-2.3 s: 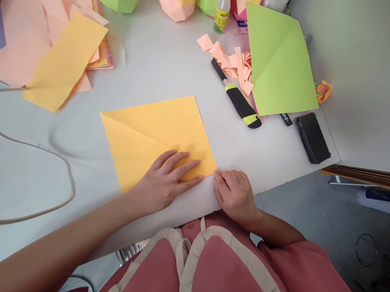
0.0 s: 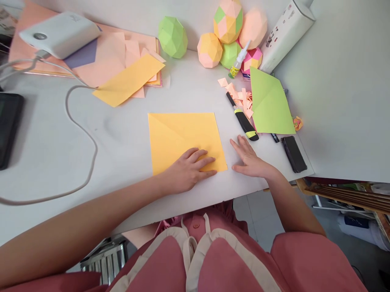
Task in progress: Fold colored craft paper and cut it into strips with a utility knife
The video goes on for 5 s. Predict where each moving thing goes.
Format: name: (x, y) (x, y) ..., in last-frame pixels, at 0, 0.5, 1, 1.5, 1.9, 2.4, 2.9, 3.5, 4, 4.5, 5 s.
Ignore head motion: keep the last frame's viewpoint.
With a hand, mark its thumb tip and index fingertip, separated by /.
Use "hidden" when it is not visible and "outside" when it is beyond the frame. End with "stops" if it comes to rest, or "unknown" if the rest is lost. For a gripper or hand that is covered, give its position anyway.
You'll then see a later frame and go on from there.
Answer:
yellow square paper sheet: (186, 144) (186, 144) (187, 146) (186, 145) (184, 144) (185, 145) (182, 144) (182, 144) (185, 145) (174, 141) (145, 169)
left hand: (200, 173)/(215, 172) (191, 170)/(196, 153) (170, 177)/(177, 159) (168, 177)/(174, 157) (166, 176)/(173, 157) (163, 176)/(172, 155) (159, 178)/(171, 156) (160, 178)/(170, 156) (159, 179)/(170, 156) (170, 177)/(168, 156) (187, 144)/(182, 127)
right hand: (232, 165)/(228, 141) (213, 171)/(215, 169) (192, 179)/(198, 181) (201, 175)/(208, 181) (165, 191)/(173, 194) (205, 174)/(211, 181) (167, 186)/(178, 194) (188, 180)/(197, 187) (219, 173)/(229, 181) (247, 139)/(247, 144) (241, 124)/(240, 116)

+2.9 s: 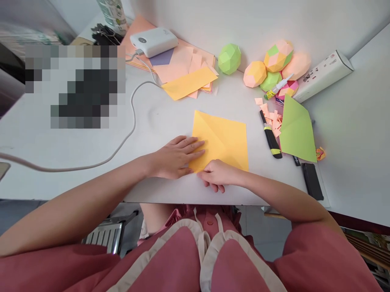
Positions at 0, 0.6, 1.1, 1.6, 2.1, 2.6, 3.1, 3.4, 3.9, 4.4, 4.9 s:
yellow square paper sheet: (219, 145) (218, 145) (219, 146) (210, 141) (181, 158) (189, 146) (191, 143) stops
black and lime utility knife: (271, 137) (271, 137) (271, 137) (271, 137) (268, 133) (255, 174) (256, 183) (258, 183) (254, 183) (254, 181) (252, 176)
left hand: (193, 168)/(205, 152) (193, 169)/(204, 153) (193, 169)/(204, 153) (200, 170)/(202, 152) (219, 146)/(218, 131) (227, 149)/(227, 132) (223, 148)/(220, 130) (227, 146)/(221, 132) (230, 147)/(224, 130) (236, 159)/(229, 133) unknown
right hand: (199, 177)/(207, 186) (215, 177)/(223, 185) (241, 179)/(249, 188) (273, 155)/(270, 160) (267, 141)/(266, 134) (263, 183)/(257, 175) (265, 194)/(256, 185) (266, 196)/(258, 187) (262, 195)/(253, 187) (263, 192)/(252, 184) (263, 188)/(251, 181)

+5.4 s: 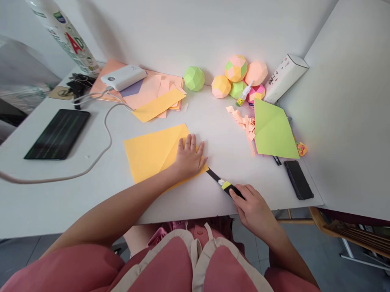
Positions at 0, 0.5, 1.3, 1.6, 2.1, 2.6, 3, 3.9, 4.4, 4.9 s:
black and lime utility knife: (228, 187) (228, 187) (230, 186) (228, 183) (228, 183) (226, 181) (227, 189) (226, 184) (225, 181) (223, 178)
right hand: (240, 199)/(228, 192) (241, 200)/(229, 190) (243, 198)/(230, 191) (240, 195)/(227, 187) (241, 195)/(227, 188) (240, 193)/(226, 186) (241, 201)/(226, 193) (241, 198)/(227, 188) (238, 193)/(225, 183) (237, 191)/(224, 182)

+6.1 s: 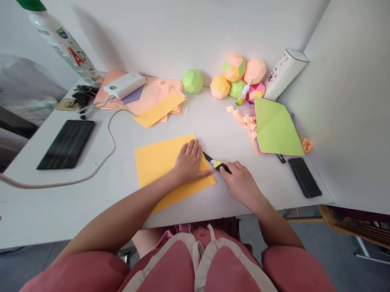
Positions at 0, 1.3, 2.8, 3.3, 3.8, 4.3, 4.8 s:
black and lime utility knife: (220, 165) (212, 151) (222, 149) stops
narrow yellow paper strip: hidden hidden (208, 165) (227, 164) (219, 160) (216, 156) (246, 126)
left hand: (211, 170)/(200, 145) (206, 160)/(197, 138) (208, 158)/(203, 164) (186, 130)/(192, 139) (178, 131)/(182, 135) (182, 134)/(185, 137) (209, 172)/(207, 162)
right hand: (231, 177)/(220, 168) (220, 161)/(214, 157) (208, 161)/(200, 152) (253, 132)/(245, 129) (225, 167)/(226, 168) (224, 161)/(223, 163) (252, 136)/(251, 132)

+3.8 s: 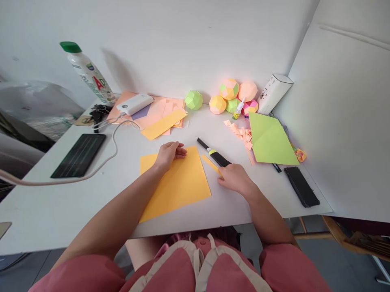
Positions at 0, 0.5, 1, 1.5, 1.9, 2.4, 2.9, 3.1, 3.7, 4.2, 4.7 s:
yellow square paper sheet: (174, 180) (174, 180) (177, 178) (182, 182) (195, 193) (190, 171) (206, 173) (208, 171) (205, 169) (200, 172) (197, 173)
black and lime utility knife: (218, 157) (218, 157) (218, 157) (219, 153) (235, 149) stops
narrow yellow paper strip: (216, 170) (214, 165) (242, 138) stops
left hand: (179, 142)/(183, 146) (183, 145)/(185, 148) (207, 181)/(205, 171) (200, 217)/(210, 196) (184, 230)/(204, 215) (175, 181)/(180, 183) (188, 174)/(191, 175) (192, 170)/(194, 171) (189, 179)/(192, 164) (204, 213)/(205, 187) (204, 214)/(202, 187)
right hand: (222, 176)/(224, 177) (222, 170)/(220, 172) (247, 146)/(246, 142) (216, 161)/(210, 154) (231, 153)/(228, 148) (212, 191)/(206, 177) (216, 174)/(213, 173) (218, 168)/(214, 168) (211, 171)/(200, 165) (204, 171)/(195, 166) (197, 174)/(185, 172)

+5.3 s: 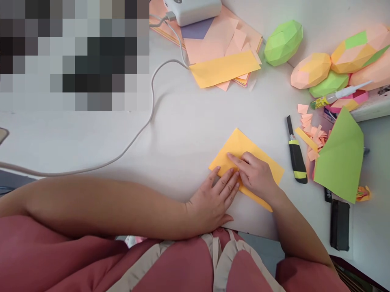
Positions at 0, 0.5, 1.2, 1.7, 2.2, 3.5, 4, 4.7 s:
yellow square paper sheet: (246, 168) (245, 167) (245, 167) (245, 168) (245, 168) (248, 170) (251, 170) (252, 172)
right hand: (241, 165)/(227, 156) (242, 164)/(227, 154) (241, 163)/(227, 154) (241, 163)/(226, 154) (243, 164)/(226, 154) (239, 164)/(224, 153) (238, 171)/(225, 163) (226, 180)/(217, 175)

